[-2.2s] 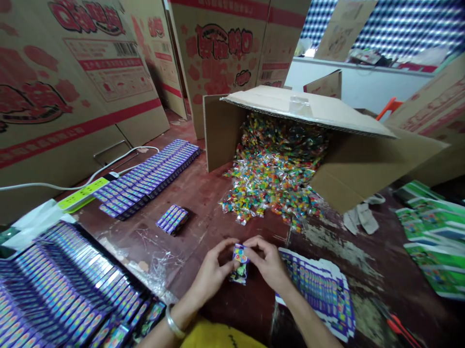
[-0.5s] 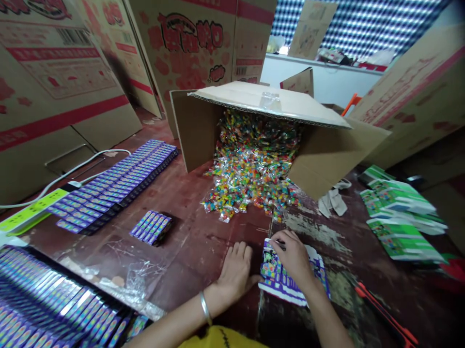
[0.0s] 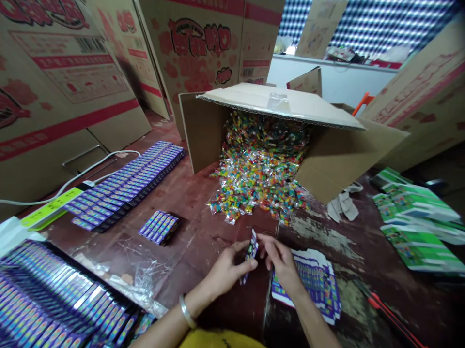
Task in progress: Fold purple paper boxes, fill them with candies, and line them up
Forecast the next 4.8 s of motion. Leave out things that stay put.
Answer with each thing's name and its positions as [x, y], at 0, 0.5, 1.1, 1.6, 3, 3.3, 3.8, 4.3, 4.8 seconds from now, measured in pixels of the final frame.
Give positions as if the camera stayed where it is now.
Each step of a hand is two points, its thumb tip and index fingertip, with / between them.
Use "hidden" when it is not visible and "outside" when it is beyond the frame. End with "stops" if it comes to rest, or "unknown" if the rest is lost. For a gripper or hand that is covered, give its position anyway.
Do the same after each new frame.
small purple candy box: [251, 253] [237, 256] [240, 263] [236, 270] [221, 252] [207, 246] [228, 249] [231, 252] [232, 265]
wrapped candy: hidden hidden hidden hidden hidden [231, 220] [232, 231] hidden hidden
left hand: [257, 263]/[257, 242] [238, 252]/[243, 250] [237, 260]/[238, 245] [233, 260]/[228, 251] [215, 258]/[210, 246] [203, 255]/[206, 246] [226, 258]/[228, 247] [229, 256]/[226, 237] [231, 261]/[224, 248]
right hand: [266, 244]/[258, 240] [245, 256]/[249, 249] [245, 251]/[244, 244] [244, 247]/[247, 243] [239, 225]/[238, 217] [235, 215]/[231, 215] [235, 227]/[231, 231] [235, 245]/[233, 239] [233, 244]/[238, 246]

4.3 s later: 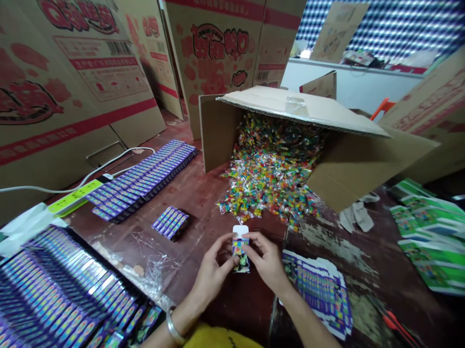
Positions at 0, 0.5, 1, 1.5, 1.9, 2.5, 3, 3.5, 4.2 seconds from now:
small purple candy box: [240, 253] [242, 266] [239, 265] [228, 254] [183, 224] stops
small purple candy box: hidden hidden hidden hidden hidden hidden hidden [263, 260] [247, 264]
stack of flat purple box blanks: [318, 289] [318, 289] [318, 289] [318, 289] [318, 289] [316, 290] [311, 281] [307, 283] [307, 283]
left hand: [239, 257]/[236, 237] [241, 261]/[234, 248] [237, 263]/[237, 243] [224, 250]/[222, 247] [187, 226]/[180, 225] [294, 311]/[292, 267] [260, 279]/[264, 259] [258, 280]/[256, 255] [249, 281]/[257, 262]
right hand: [245, 246]/[243, 240] [244, 245]/[248, 247] [245, 245]/[245, 251] [233, 280]/[237, 235] [262, 252]/[267, 226] [309, 264]/[320, 244] [272, 259]/[285, 239] [268, 240]/[267, 241] [248, 279]/[248, 270]

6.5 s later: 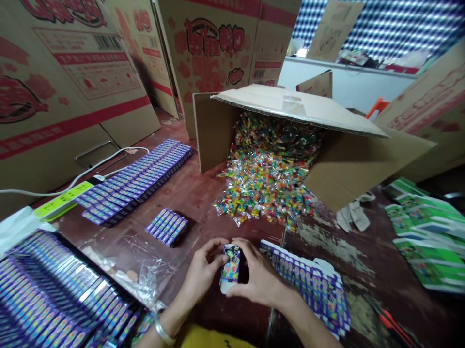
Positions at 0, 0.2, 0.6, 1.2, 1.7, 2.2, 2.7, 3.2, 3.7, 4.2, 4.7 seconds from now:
small purple candy box: [230, 266] [226, 264] [211, 246] [231, 252] [234, 259] [231, 267] [231, 265] [223, 258] [186, 229] [184, 234] [184, 234]
small purple candy box: hidden hidden hidden hidden hidden hidden hidden hidden [266, 263] [265, 261] [259, 256]
wrapped candy: hidden hidden [242, 216] [239, 237] hidden hidden hidden hidden hidden hidden hidden
left hand: [229, 258]/[228, 245] [223, 254]/[218, 250] [210, 258]/[208, 245] [228, 262]/[230, 251] [234, 262]/[232, 246] [231, 260]/[221, 250] [229, 262]/[226, 243] [221, 255]/[217, 253] [193, 234]/[185, 227] [259, 286]/[253, 262] [265, 277]/[256, 244]
right hand: [230, 293]/[231, 246] [230, 277]/[231, 234] [243, 218]/[242, 221] [239, 235]/[239, 241] [238, 249]/[238, 248] [233, 247]/[238, 249] [236, 245]/[239, 250] [224, 281]/[230, 237] [272, 246]/[272, 230] [273, 248]/[267, 240] [269, 240]/[265, 243]

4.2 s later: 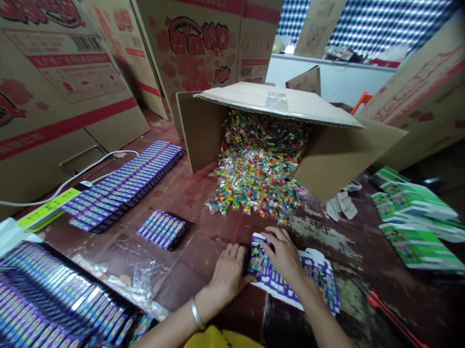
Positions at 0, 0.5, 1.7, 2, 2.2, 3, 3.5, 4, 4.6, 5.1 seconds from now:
small purple candy box: [258, 254] [250, 250] [228, 258] [231, 255] [232, 254] [226, 267] [229, 265] [220, 259] [207, 253] [222, 246]
wrapped candy: hidden hidden hidden hidden hidden hidden hidden hidden [211, 203] [223, 225]
left hand: [253, 279]/[247, 256] [257, 270]/[248, 239] [233, 258]/[236, 255] [231, 254]/[225, 245] [228, 255]/[223, 235] [226, 259]/[218, 249] [226, 263]/[225, 240] [217, 250]/[212, 242] [204, 265]/[209, 254] [221, 258]/[220, 249]
right hand: [265, 242]/[260, 235] [259, 233]/[257, 238] [244, 252]/[243, 241] [239, 248]/[237, 255] [238, 248]/[239, 233] [229, 246]/[230, 249] [232, 239]/[235, 244] [225, 281]/[218, 239] [218, 206]/[215, 209] [227, 222]/[227, 227]

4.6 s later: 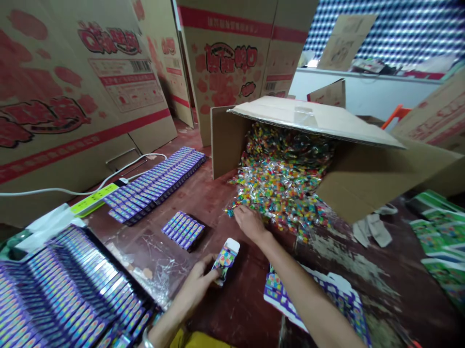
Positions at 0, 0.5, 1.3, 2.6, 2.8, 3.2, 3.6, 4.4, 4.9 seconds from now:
small purple candy box: [225, 260] [241, 255] [244, 264] [238, 261] [222, 247] [205, 237] [209, 249] stops
small purple candy box: hidden hidden hidden hidden hidden hidden [276, 270] [259, 266] [259, 286]
wrapped candy: [230, 210] [243, 234] hidden hidden hidden hidden hidden hidden hidden
left hand: [222, 272]/[227, 261] [240, 267]/[239, 258] [244, 263]/[239, 251] [238, 257]/[234, 248] [221, 251]/[215, 251] [204, 239]/[197, 232] [272, 297]/[264, 267] [263, 274]/[267, 258] [262, 296]/[268, 287]
right hand: [237, 213]/[234, 216] [248, 231]/[247, 236] [247, 252]/[248, 254] [239, 279]/[240, 244] [235, 287]/[242, 239] [266, 261]/[272, 234] [286, 253]/[279, 248] [266, 273]/[264, 256] [266, 303]/[264, 296]

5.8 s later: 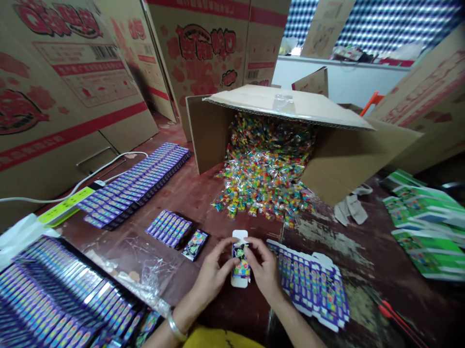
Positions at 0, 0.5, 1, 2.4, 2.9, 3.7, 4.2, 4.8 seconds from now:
small purple candy box: [240, 260] [239, 266] [238, 265] [227, 248] [236, 248] [239, 259] [238, 260] [230, 262]
yellow wrapped candy: hidden hidden hidden [254, 208] [244, 230] hidden hidden hidden
left hand: [238, 259]/[238, 243] [235, 259]/[229, 248] [235, 263]/[232, 244] [225, 260]/[226, 248] [234, 259]/[235, 249] [238, 258]/[234, 245] [236, 259]/[232, 245] [229, 257]/[226, 245]
right hand: [247, 251]/[245, 242] [246, 246]/[245, 244] [241, 241]/[245, 246] [256, 211]/[254, 213] [250, 226]/[250, 228] [243, 244]/[245, 245] [238, 243]/[242, 244] [227, 283]/[228, 243]

